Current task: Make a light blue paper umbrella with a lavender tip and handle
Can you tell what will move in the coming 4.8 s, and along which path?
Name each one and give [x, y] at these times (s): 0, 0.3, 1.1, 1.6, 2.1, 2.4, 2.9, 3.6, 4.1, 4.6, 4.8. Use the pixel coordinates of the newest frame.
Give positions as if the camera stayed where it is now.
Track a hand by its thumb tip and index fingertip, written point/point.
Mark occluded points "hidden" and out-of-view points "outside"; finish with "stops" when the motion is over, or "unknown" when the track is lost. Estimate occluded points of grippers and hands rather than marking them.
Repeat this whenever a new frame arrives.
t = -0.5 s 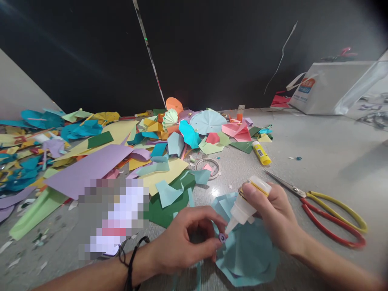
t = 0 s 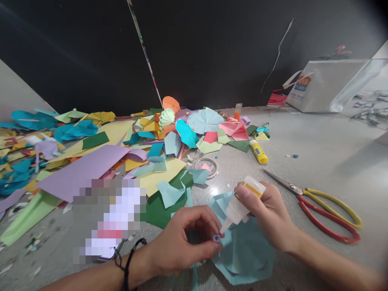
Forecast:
white liquid glue bottle: [242, 202] [241, 204] [244, 208] [241, 208] [243, 209] [242, 209] [243, 217] [247, 212] [248, 212] [251, 208] [251, 204]
small lavender paper roll: [216, 238] [216, 241] [216, 236] [215, 239] [217, 241] [216, 241] [217, 240] [217, 239] [217, 231] stops
left hand: [224, 252]/[217, 241] [226, 265]/[213, 243] [227, 257]/[218, 237] [227, 258]/[217, 234] [227, 258]/[215, 239] [227, 260]/[213, 242] [227, 258]/[212, 241] [225, 253]/[216, 241] [222, 236]/[223, 227] [223, 237]/[213, 230] [223, 238]/[213, 231]
right hand: [234, 187]/[249, 216] [231, 192]/[249, 218] [231, 195]/[253, 221] [232, 196]/[249, 226] [230, 199]/[255, 225] [230, 200]/[251, 227] [230, 210]/[254, 234] [234, 203]/[257, 227] [234, 205]/[256, 229] [237, 198]/[259, 224] [242, 191]/[254, 219]

